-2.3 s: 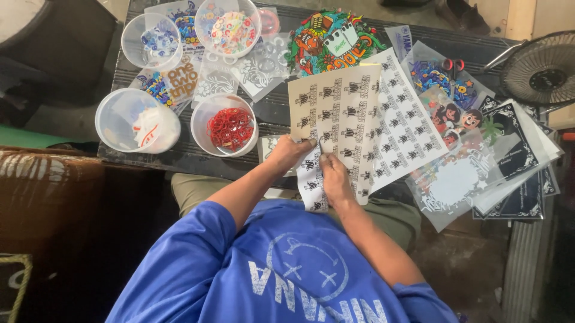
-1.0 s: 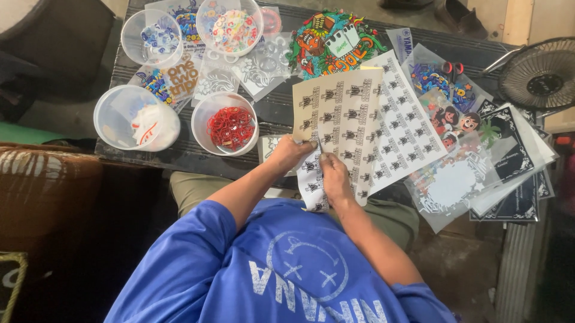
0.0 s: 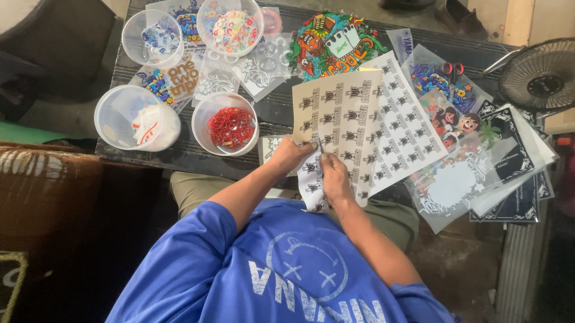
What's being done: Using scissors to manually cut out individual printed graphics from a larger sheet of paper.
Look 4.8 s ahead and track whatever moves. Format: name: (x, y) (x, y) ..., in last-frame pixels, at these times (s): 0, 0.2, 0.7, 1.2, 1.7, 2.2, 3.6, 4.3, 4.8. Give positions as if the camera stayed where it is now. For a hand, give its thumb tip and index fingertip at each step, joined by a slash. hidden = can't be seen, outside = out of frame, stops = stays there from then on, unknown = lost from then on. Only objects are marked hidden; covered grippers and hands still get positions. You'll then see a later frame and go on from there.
left hand: (320, 142)/(318, 143) (319, 143)/(319, 143) (319, 145)/(320, 146) (320, 144)/(317, 147) (319, 146)/(314, 140) (306, 136)/(305, 138) (312, 133)/(313, 136) stops

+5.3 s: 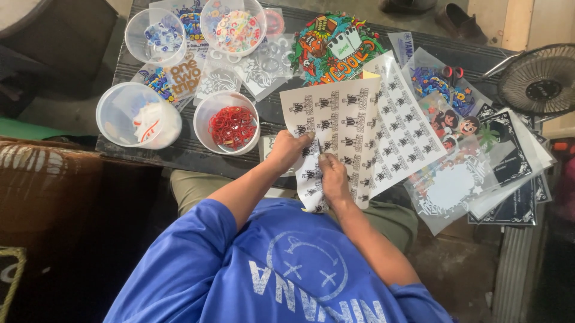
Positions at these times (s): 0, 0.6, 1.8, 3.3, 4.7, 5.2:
left hand: (313, 135)/(312, 138) (313, 134)/(313, 138) (311, 138)/(310, 141) (311, 135)/(310, 140) (311, 136)/(310, 139) (319, 153)/(315, 145)

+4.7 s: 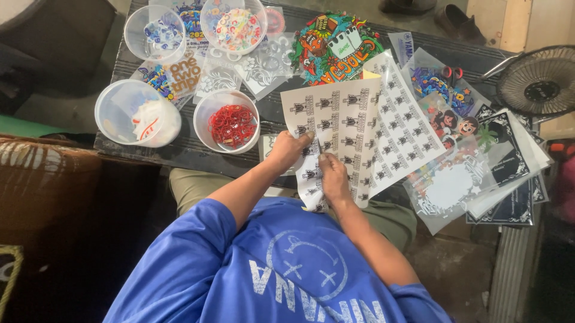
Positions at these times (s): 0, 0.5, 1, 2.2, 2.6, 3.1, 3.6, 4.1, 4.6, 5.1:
cream sheet with large black logos: (333, 139) (341, 137) (343, 137) (347, 135) (345, 136) (341, 130) (333, 132) (334, 135) (335, 135) (337, 140)
dark metal scissors: (320, 149) (327, 145) (329, 144) (332, 144) (332, 145) (329, 149) (320, 151) (324, 151) (324, 147) (323, 146)
left hand: (312, 135)/(311, 139) (320, 152)/(315, 144) (319, 163)/(318, 149) (325, 166)/(322, 150) (323, 135)/(321, 131) (322, 129)/(320, 127) (317, 130)/(313, 127) (319, 132)/(317, 131) (318, 134)/(316, 134) (316, 140)/(313, 141)
right hand: (322, 154)/(312, 159) (327, 150)/(316, 154) (329, 148)/(319, 153) (332, 149)/(321, 151) (331, 148)/(320, 150) (329, 153)/(317, 159) stops

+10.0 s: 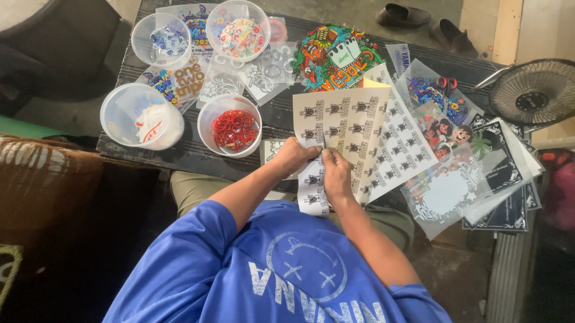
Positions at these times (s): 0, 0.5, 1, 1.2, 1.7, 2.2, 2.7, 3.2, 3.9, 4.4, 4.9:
left hand: (320, 150)/(319, 150) (320, 149)/(318, 149) (320, 149)/(317, 150) (319, 150)/(315, 150) (318, 125)/(314, 125) (316, 129)/(314, 131) stops

